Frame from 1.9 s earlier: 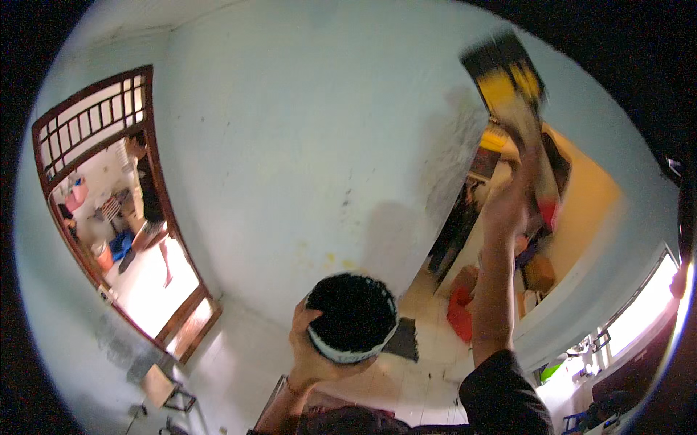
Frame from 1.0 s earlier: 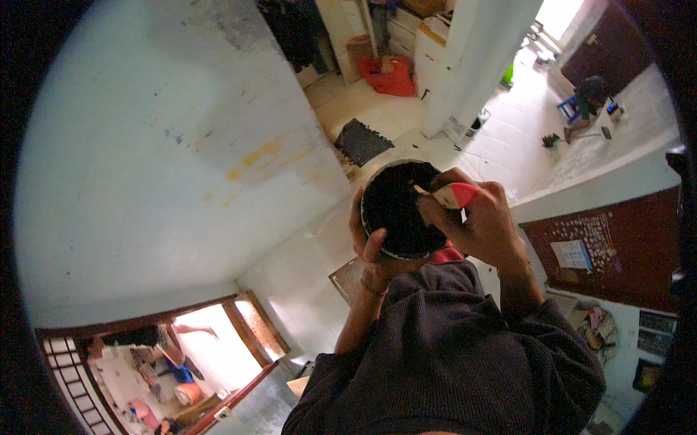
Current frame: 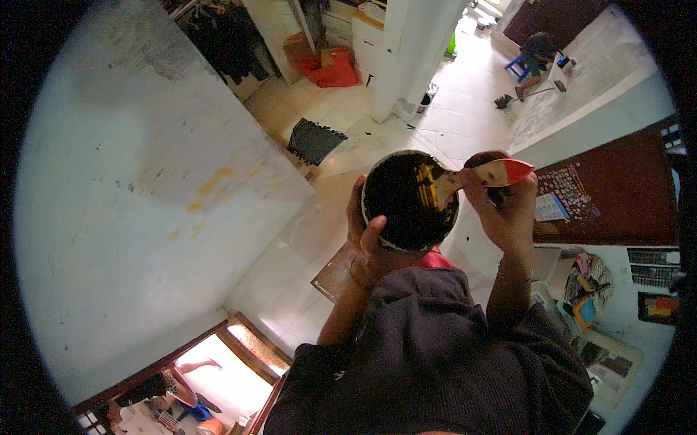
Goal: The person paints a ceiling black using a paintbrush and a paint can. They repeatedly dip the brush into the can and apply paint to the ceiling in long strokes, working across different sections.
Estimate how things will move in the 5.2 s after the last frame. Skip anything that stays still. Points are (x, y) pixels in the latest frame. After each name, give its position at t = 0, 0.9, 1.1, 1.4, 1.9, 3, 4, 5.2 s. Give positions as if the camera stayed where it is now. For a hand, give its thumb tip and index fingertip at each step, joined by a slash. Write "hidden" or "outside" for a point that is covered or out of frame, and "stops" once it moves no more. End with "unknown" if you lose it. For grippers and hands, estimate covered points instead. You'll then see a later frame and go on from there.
paintbrush with red-tipped wooden handle: (452, 183) (540, 179) (562, 184) (571, 214) (566, 230) (582, 219) (611, 244) (605, 232)
open can of black paint: (408, 202) (502, 185) (515, 183) (528, 187) (521, 203) (513, 202) (507, 213) (507, 213)
left hand: (380, 226)/(364, 178) (479, 182)/(475, 146) (509, 204)/(492, 153) (518, 230)/(515, 172) (510, 240)/(512, 184) (502, 244)/(508, 186) (494, 251)/(501, 196) (498, 248)/(500, 193)
right hand: (463, 175)/(466, 171) (537, 176)/(544, 172) (574, 186)/(578, 182) (591, 222)/(595, 222) (583, 238)/(586, 238) (596, 217)/(604, 213) (628, 240)/(653, 240) (630, 234)/(639, 231)

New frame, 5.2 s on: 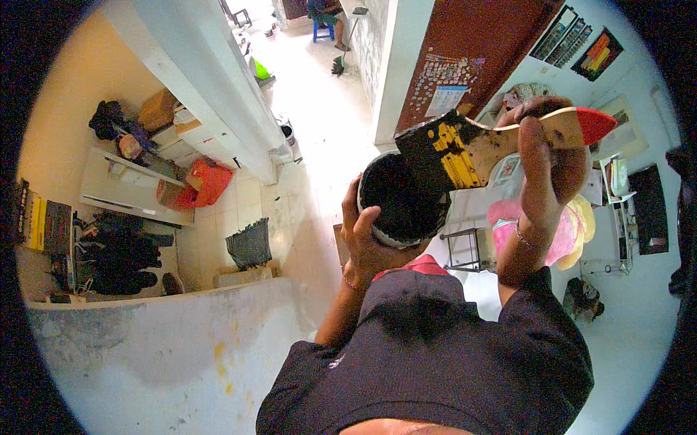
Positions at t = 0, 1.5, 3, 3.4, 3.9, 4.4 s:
paintbrush with red-tipped wooden handle: (490, 147) (498, 158) (497, 159) (499, 158) (491, 161) (466, 187)
left hand: (425, 226)/(377, 202) (427, 234)/(376, 207) (426, 234)/(374, 209) (425, 233)/(375, 206) (427, 235)/(373, 205) (407, 220)/(370, 190)
right hand: (518, 118)/(524, 100) (524, 133)/(530, 113) (523, 136)/(529, 115) (529, 137)/(536, 122) (521, 143)/(526, 126) (470, 201)/(483, 178)

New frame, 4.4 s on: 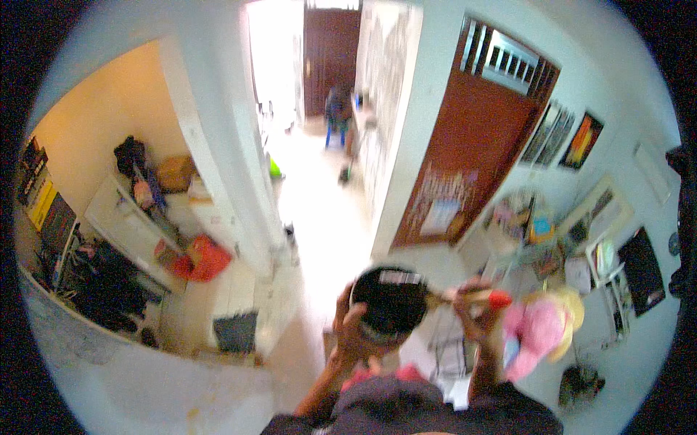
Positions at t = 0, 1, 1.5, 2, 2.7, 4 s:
paintbrush with red-tipped wooden handle: (444, 297) (440, 289) (441, 293) (435, 297) (451, 268) (466, 219)
open can of black paint: (388, 304) (397, 293) (398, 301) (393, 302) (391, 288) (410, 267)
left hand: (394, 324)/(365, 298) (375, 299)/(365, 266) (411, 328)/(374, 296) (409, 330)/(372, 298) (408, 319)/(367, 282) (425, 307)/(380, 251)
right hand: (448, 308)/(459, 288) (445, 285)/(450, 282) (449, 288)/(455, 283) (443, 294)/(446, 292) (476, 245)/(479, 242) (482, 199)/(486, 184)

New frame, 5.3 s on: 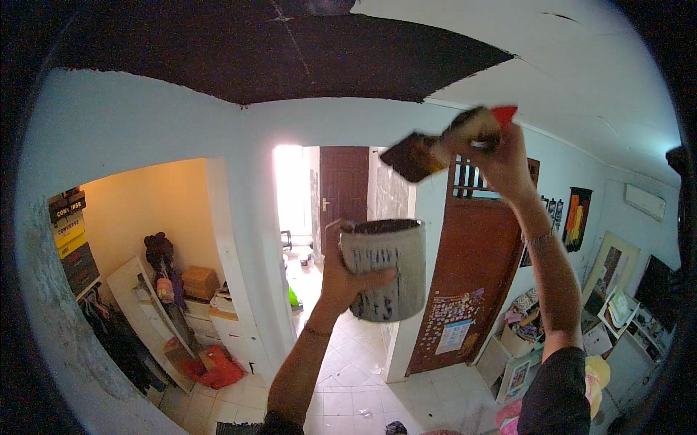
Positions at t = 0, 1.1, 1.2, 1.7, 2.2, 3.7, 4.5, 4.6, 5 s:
paintbrush with red-tipped wooden handle: (441, 148) (396, 18) (392, 10) (385, 10) (384, 8) outside (388, 4) outside (387, 1)
open can of black paint: (384, 270) (359, 231) (352, 247) (320, 303) (315, 318) (327, 340) (319, 356) stops
left hand: (393, 274)/(352, 225) (370, 230)/(332, 191) (364, 250)/(324, 207) (338, 323)/(289, 276) (324, 343)/(285, 299) (280, 317)/(323, 307) (338, 390)/(283, 337) unknown
right hand: (447, 145)/(453, 141) outside (397, 1)/outside (389, 17)/(390, 9) (386, 16)/(386, 10) outside (392, 21)/(377, 7) outside (377, 22)/(374, 9)

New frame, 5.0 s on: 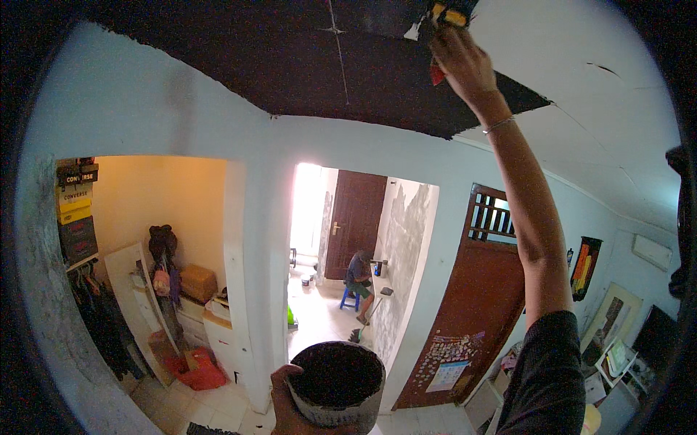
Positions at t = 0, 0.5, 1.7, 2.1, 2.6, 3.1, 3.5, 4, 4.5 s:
paintbrush with red-tipped wooden handle: (444, 30) (464, 18) (464, 12) (466, 10) (414, 55) (432, 41) (425, 36) (424, 35) (418, 39)
right hand: (432, 51)/(432, 37) (467, 27)/(455, 5) (456, 25)/(454, 11) (469, 1)/outside (409, 65)/(401, 55) (436, 46)/(431, 40) (420, 37)/(422, 36) (422, 40)/(423, 37) (415, 41)/(417, 40)

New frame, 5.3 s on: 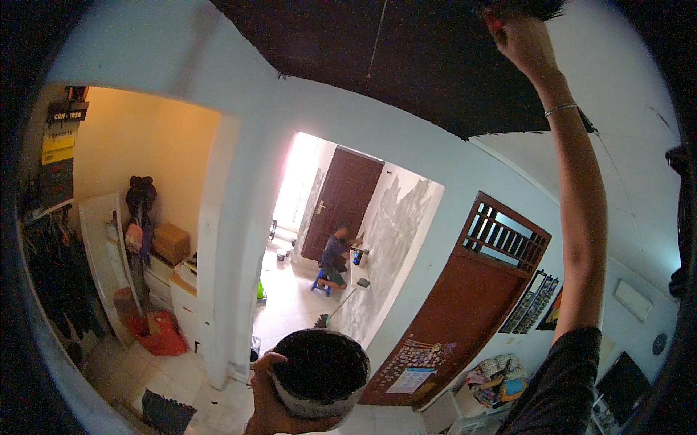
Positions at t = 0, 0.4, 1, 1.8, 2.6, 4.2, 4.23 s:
paintbrush with red-tipped wooden handle: (493, 17) (526, 15) (509, 25) (557, 61) (498, 52) (565, 23) (570, 24)
open can of black paint: hidden hidden hidden (311, 389) (270, 410) outside outside
right hand: (498, 25)/(499, 22) (513, 18)/(513, 7) (512, 28)/(513, 20) (560, 63)/(567, 70) (510, 58)/(501, 50) (581, 20)/(575, 32) (583, 19)/(577, 31)

